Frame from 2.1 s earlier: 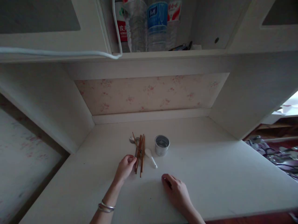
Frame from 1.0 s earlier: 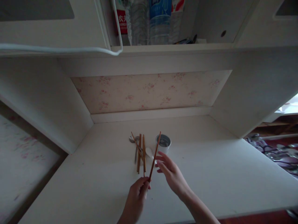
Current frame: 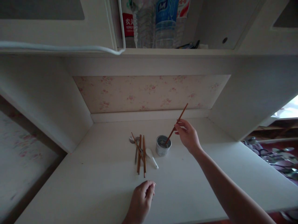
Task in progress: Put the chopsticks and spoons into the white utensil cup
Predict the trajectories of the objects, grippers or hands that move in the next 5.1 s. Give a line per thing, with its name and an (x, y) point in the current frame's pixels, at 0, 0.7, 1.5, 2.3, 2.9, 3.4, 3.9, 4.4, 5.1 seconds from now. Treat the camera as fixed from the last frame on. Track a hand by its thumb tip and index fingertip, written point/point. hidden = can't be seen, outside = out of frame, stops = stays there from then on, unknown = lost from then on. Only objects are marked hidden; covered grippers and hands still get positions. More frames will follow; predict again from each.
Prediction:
dark brown wooden chopstick: (177, 124) (167, 132) (166, 132) (161, 131) stops
light wooden chopstick: (144, 158) (144, 158) (144, 158) (144, 158) (144, 158) (143, 159) (143, 160) (142, 151) (156, 127)
left hand: (154, 184)/(157, 190) (154, 184)/(157, 191) (154, 185)/(156, 192) (154, 186)/(157, 191) (149, 172)/(151, 176) (146, 156)/(146, 154) (144, 160)/(143, 160) (145, 152)/(145, 154) (157, 126)/(157, 126)
right hand: (176, 124)/(176, 121) (167, 135)/(166, 135) (166, 135)/(164, 136) (164, 137)/(163, 137) (178, 148)/(175, 149) (177, 158)/(175, 159) stops

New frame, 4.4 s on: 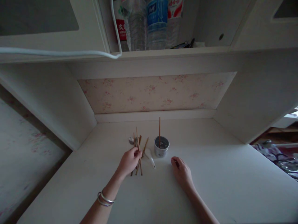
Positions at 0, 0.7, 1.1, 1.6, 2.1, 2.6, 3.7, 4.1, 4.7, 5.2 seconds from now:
light wooden chopstick: (139, 151) (153, 128) (156, 131) (157, 132) stops
light wooden chopstick: (135, 147) (135, 147) (135, 147) (135, 147) (135, 147) (135, 147) (134, 151) (135, 148) (178, 119) (166, 132)
left hand: (141, 152)/(142, 154) (154, 127)/(154, 126) (157, 130)/(158, 133) (158, 133)/(158, 136) (154, 134)/(154, 133) (143, 176)/(145, 178) (142, 181)/(145, 187) (142, 181)/(146, 184) stops
right hand: (173, 160)/(171, 161) (173, 160)/(171, 161) (174, 160)/(171, 160) (173, 160)/(171, 161) (173, 161)/(171, 161) (174, 162)/(173, 162) (135, 151)/(134, 143) (136, 151)/(134, 150) (176, 122)/(176, 120) (166, 135)/(165, 136)

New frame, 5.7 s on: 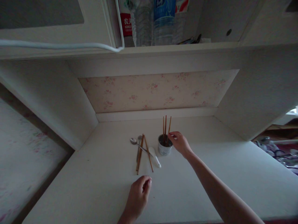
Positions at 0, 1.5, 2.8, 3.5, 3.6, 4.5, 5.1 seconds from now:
light wooden chopstick: (149, 153) (149, 153) (156, 127) (159, 124) (160, 127) (161, 129) (162, 130)
left hand: (150, 180)/(153, 184) (147, 153)/(147, 156) (157, 120)/(155, 121) (160, 120)/(159, 121) (161, 123)/(160, 123) (162, 130)/(162, 132) (156, 134)/(156, 135)
right hand: (169, 135)/(168, 135) (177, 159)/(175, 160) (177, 160)/(174, 162) stops

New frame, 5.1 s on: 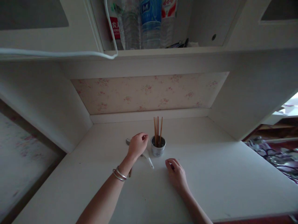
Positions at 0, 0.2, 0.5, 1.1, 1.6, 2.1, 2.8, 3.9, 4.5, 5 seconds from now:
light wooden chopstick: (132, 155) (132, 155) (132, 155) (132, 155) (135, 155) (136, 159) hidden (173, 126) (164, 128) (161, 131)
left hand: (148, 136)/(149, 137) (140, 153)/(141, 154) (135, 176)/(138, 177) (133, 179)/(136, 182) (133, 178)/(137, 180) (134, 179)/(137, 183) (134, 180)/(137, 186) (137, 183)/(139, 186) stops
right hand: (168, 162)/(165, 163) (168, 162)/(166, 163) (153, 166)/(151, 166) (134, 157)/(133, 152) (137, 157)/(136, 152) (136, 158)/(135, 154) unknown

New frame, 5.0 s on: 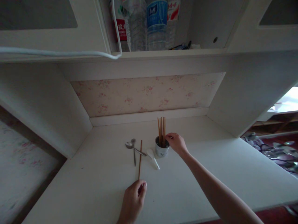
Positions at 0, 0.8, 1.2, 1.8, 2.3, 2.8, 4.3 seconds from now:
brown wooden chopstick: (140, 160) (141, 160) (142, 163) (148, 167) (145, 132) (154, 124) (157, 131)
left hand: (146, 184)/(147, 188) (140, 164)/(140, 165) (141, 163)/(141, 165) (149, 163)/(150, 172) (151, 139)/(150, 139) (157, 126)/(157, 128) (158, 131)/(158, 130)
right hand: (167, 136)/(166, 138) (175, 161)/(174, 164) (174, 163)/(173, 165) stops

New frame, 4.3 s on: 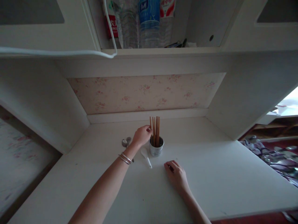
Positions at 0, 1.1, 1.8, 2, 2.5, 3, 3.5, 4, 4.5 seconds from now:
large metal spoon: (126, 146) (126, 146) (124, 149) (124, 150) (125, 150) (122, 152) (154, 146) (165, 129) (160, 136)
left hand: (152, 130)/(153, 129) (134, 176)/(136, 176) (133, 185)/(137, 188) (133, 185)/(137, 187) (134, 185)/(137, 188) (135, 184)/(138, 187) (138, 185)/(140, 185) stops

